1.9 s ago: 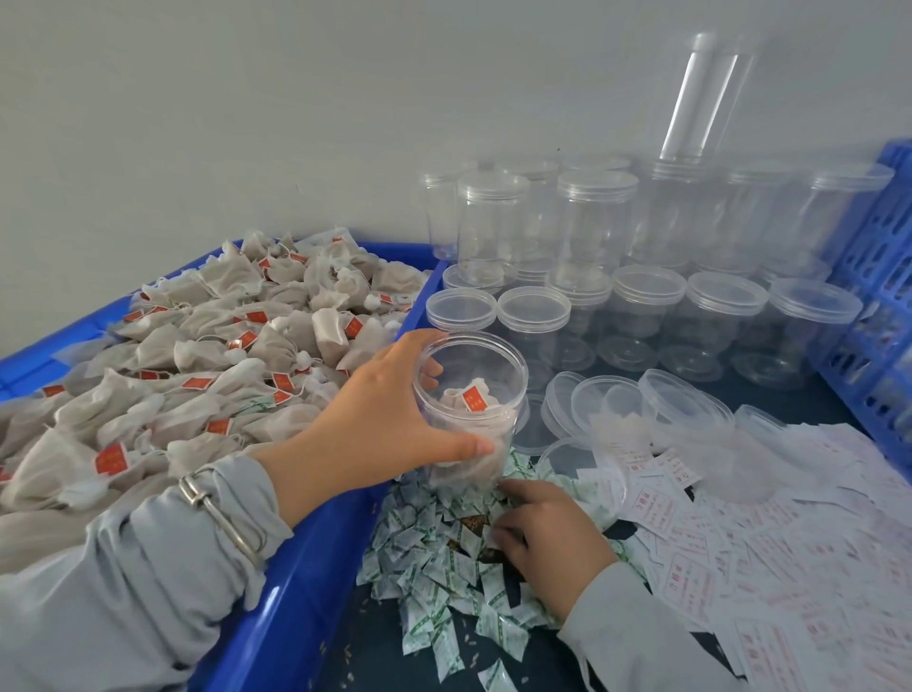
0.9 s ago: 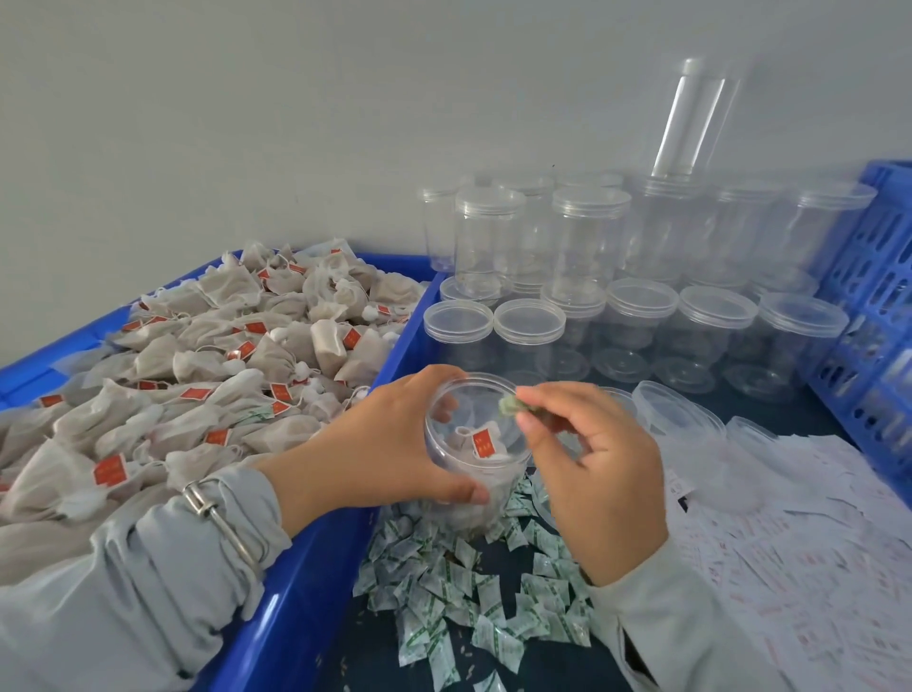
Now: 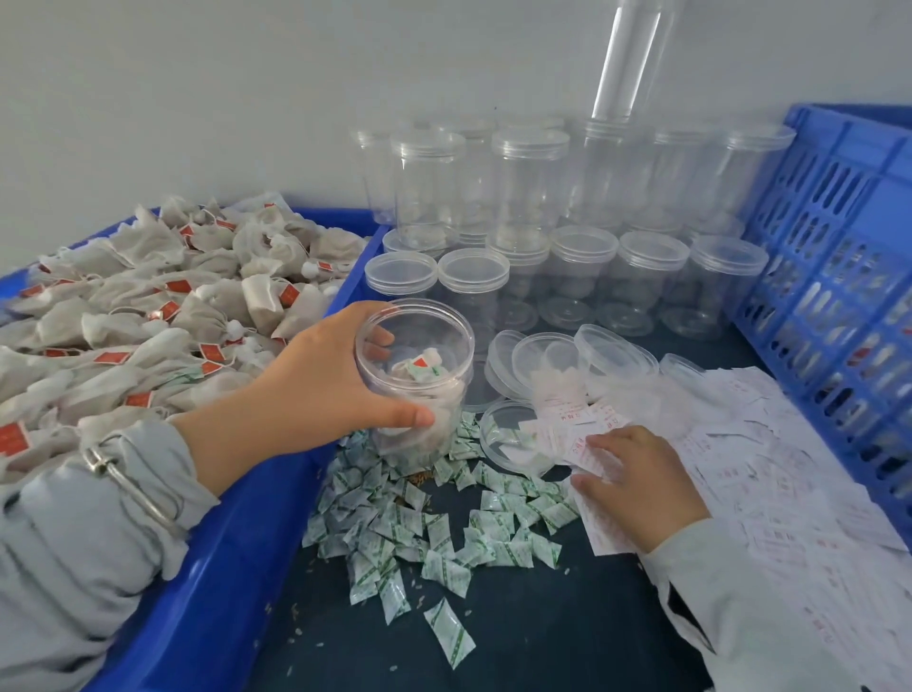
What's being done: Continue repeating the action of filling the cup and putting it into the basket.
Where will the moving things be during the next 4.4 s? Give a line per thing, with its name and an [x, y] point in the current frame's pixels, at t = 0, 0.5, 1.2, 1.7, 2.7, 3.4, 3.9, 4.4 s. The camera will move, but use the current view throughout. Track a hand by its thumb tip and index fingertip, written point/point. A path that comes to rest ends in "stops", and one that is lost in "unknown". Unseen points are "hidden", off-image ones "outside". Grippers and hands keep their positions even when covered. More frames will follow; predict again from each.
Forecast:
clear plastic jar with tea bags: [415, 382] [421, 391] [418, 398] [451, 378] hidden hidden hidden hidden
white paper label with red print: hidden [631, 433] [420, 383] [470, 357] hidden hidden hidden hidden
left hand: [439, 423]/[417, 307] [440, 437]/[424, 320] [435, 453]/[428, 332] [464, 439]/[450, 281] unknown
right hand: [572, 472]/[583, 434] [620, 429]/[619, 427] [423, 362]/[420, 381] [476, 412]/[481, 395] unknown

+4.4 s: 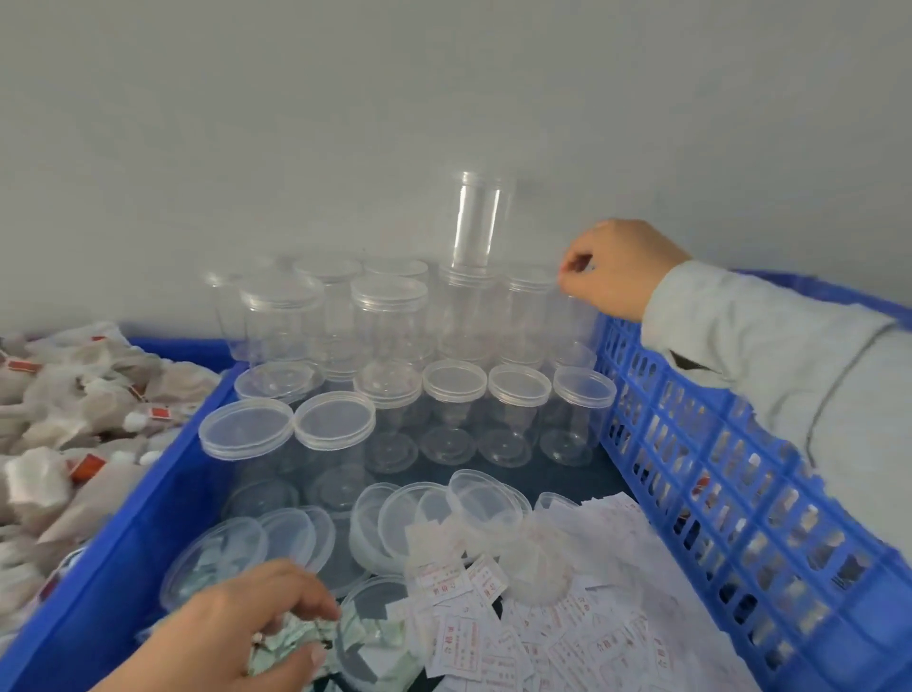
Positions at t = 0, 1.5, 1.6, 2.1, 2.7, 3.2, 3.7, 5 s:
clear plastic jar: [389, 332] [331, 628] [335, 609] [446, 507] [422, 522] [314, 598] [198, 687] [235, 656]
translucent round jar lid: [389, 291] [246, 617] [252, 594] [180, 571] [58, 686] [58, 686] hidden hidden
tea bag with red tag: hidden [15, 497] [15, 497] [15, 497] [15, 497] [15, 497] outside outside

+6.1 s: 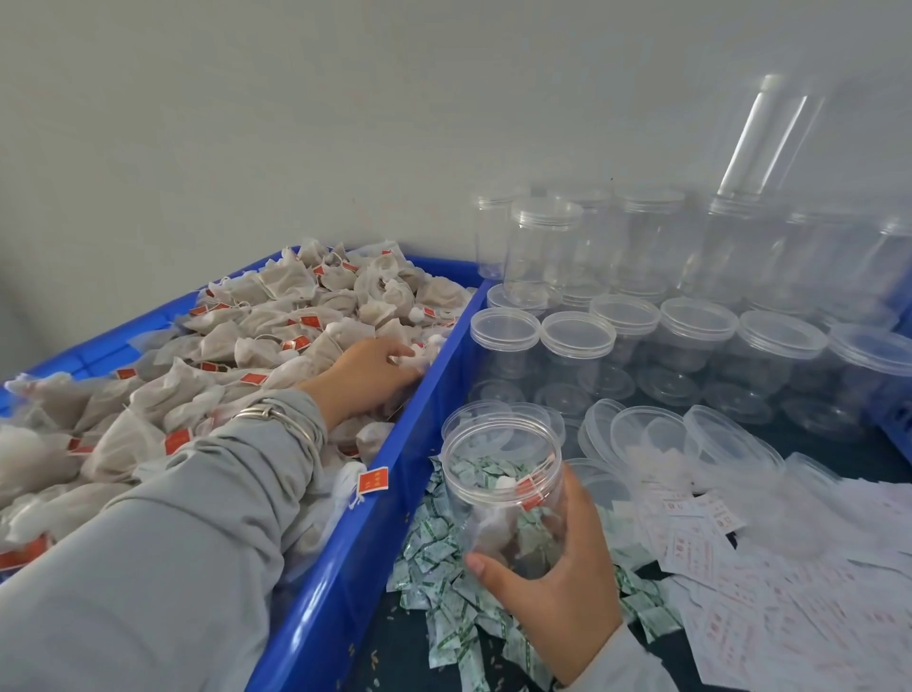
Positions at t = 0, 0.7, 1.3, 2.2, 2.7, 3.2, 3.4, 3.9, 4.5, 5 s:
tea bag with red tag: [416, 357] [512, 447] [518, 537] [513, 542] [518, 539] [522, 538] [522, 537] [517, 542] [511, 548] [511, 548]
tea bag with red tag: hidden hidden hidden [401, 368] [457, 339] [527, 459] [519, 478] [512, 482] [505, 486] [504, 487]
tea bag with red tag: hidden hidden hidden hidden hidden hidden [356, 342] [356, 342] [351, 344] [440, 351]
left hand: [423, 369]/[414, 350] [530, 426]/[530, 417] [426, 320]/[426, 331] [376, 370]/[389, 351] [444, 318]/[445, 325] [509, 445]/[533, 443] [485, 392]/[516, 388] [337, 371]/[348, 341] [336, 381]/[341, 356] [433, 337]/[428, 338]

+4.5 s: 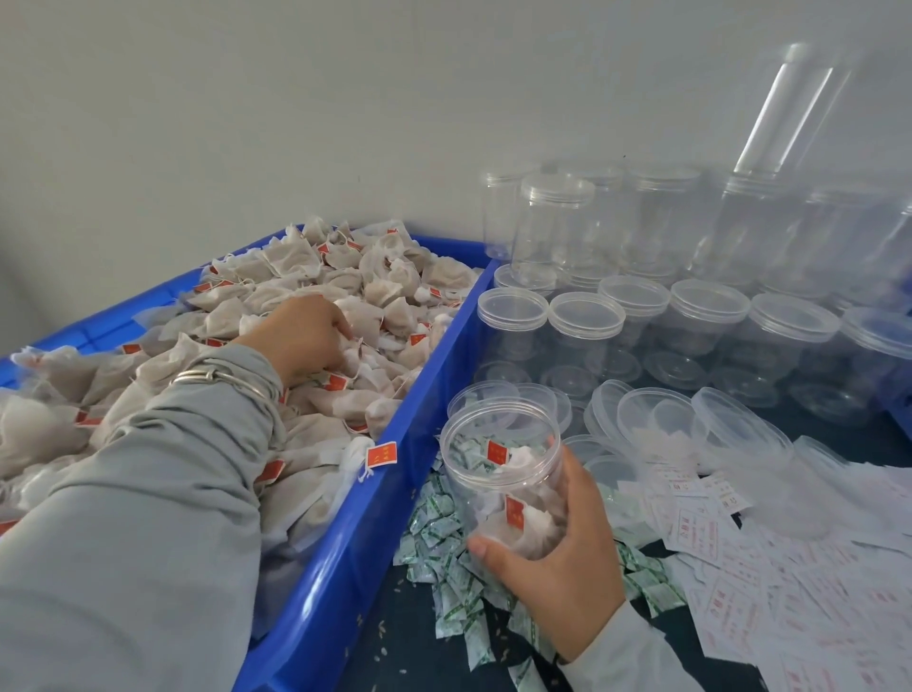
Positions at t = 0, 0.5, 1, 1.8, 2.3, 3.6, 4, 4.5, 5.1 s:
clear plastic jar: [506, 479] [506, 479] [510, 480] [502, 482] [505, 479] [529, 483] [567, 449] [505, 364] [519, 382]
tea bag with red tag: [358, 321] [450, 326] [497, 437] [491, 496] [495, 494] hidden hidden hidden hidden
tea bag with red tag: hidden hidden [366, 321] [366, 321] [388, 298] [541, 485] [596, 451] [522, 342] [535, 364]
left hand: [342, 359]/[346, 334] [441, 314]/[437, 314] [496, 428]/[512, 431] [342, 352]/[356, 295] [346, 315]/[372, 267] [589, 438]/[524, 455] [599, 501]/[574, 348] [548, 351]/[485, 276] [566, 382]/[498, 277]
right hand: [468, 566]/[530, 437] [462, 558]/[525, 437] [461, 552]/[526, 439] [458, 559]/[523, 439] [462, 559]/[527, 442] [470, 539]/[545, 436] [511, 504]/[592, 413] [502, 514]/[495, 474] [505, 526]/[483, 497]

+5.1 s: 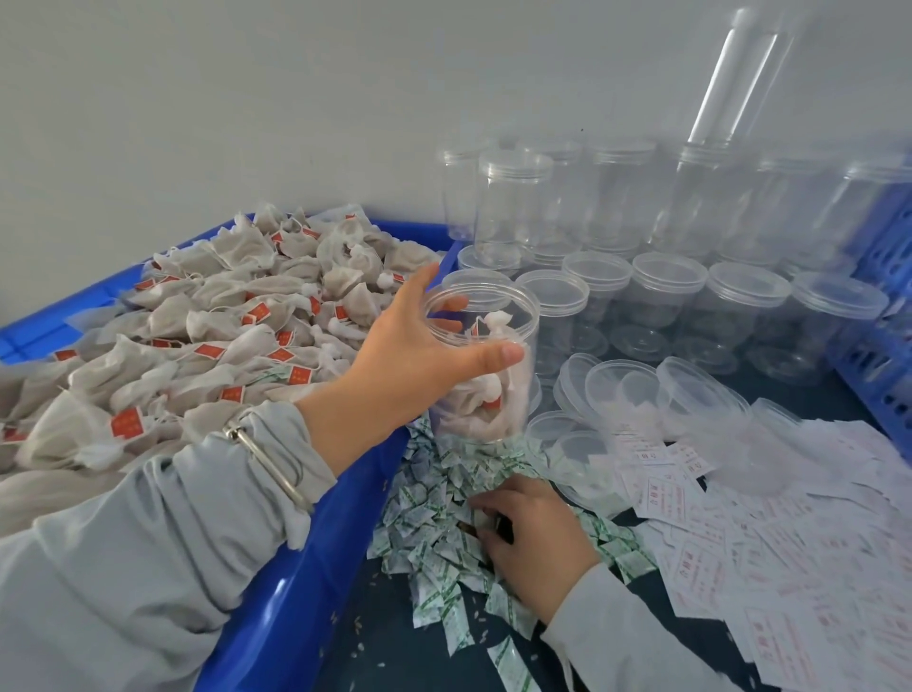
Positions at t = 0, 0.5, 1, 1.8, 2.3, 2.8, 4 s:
clear plastic jar: [482, 362] [469, 366] [466, 372] [488, 388] [485, 390] [489, 394] [496, 408]
green and white desiccant packet: hidden [498, 482] [552, 451] hidden hidden hidden hidden
white paper label with red print: hidden hidden hidden hidden hidden [656, 480] [492, 392]
left hand: [527, 359]/[456, 256] [505, 338]/[466, 289] [528, 369]/[471, 300] [531, 420]/[500, 316] [528, 419]/[498, 322] [529, 420]/[503, 328] [531, 442]/[521, 337]
right hand: [479, 508]/[456, 482] [500, 490]/[484, 472] [549, 455]/[533, 436] [569, 357]/[549, 328] [646, 485]/[633, 457] [652, 504]/[645, 444] [506, 389]/[498, 376]

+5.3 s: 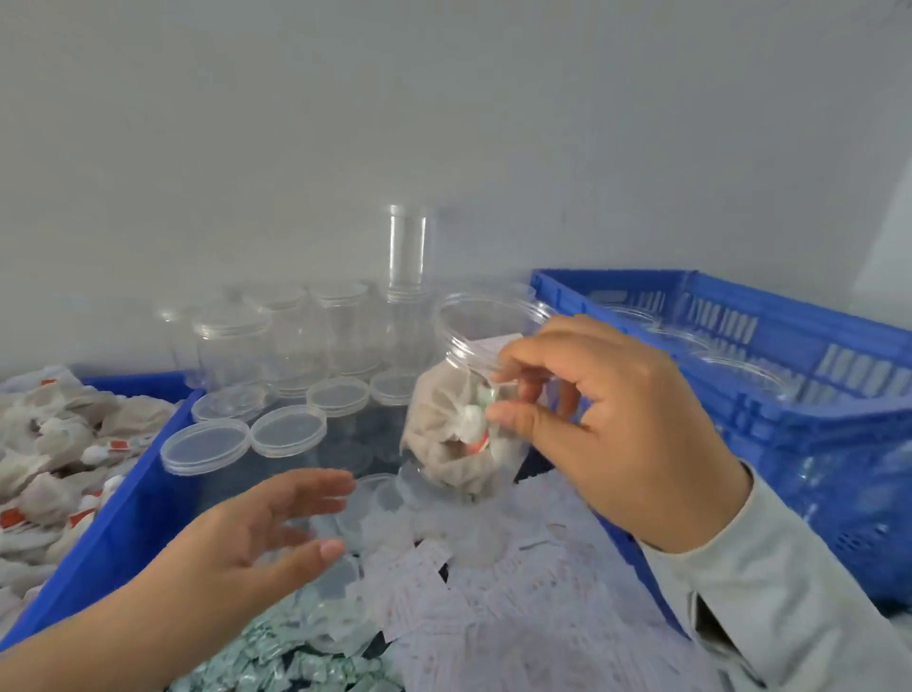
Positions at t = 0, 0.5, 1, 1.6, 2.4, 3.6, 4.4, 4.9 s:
clear plastic jar: [475, 399] [664, 196] [615, 261] [595, 284] [601, 302] hidden hidden hidden
clear plastic jar with lid: [292, 452] [292, 452] [292, 452] [292, 452] [292, 452] [292, 452] [294, 437] [197, 478]
right hand: [485, 404]/[490, 378] [674, 167]/[679, 147] [622, 237]/[615, 238] [604, 269]/[600, 272] [622, 283]/[644, 287] [306, 459]/[314, 426] [260, 451]/[284, 380] [135, 575]/[114, 400]

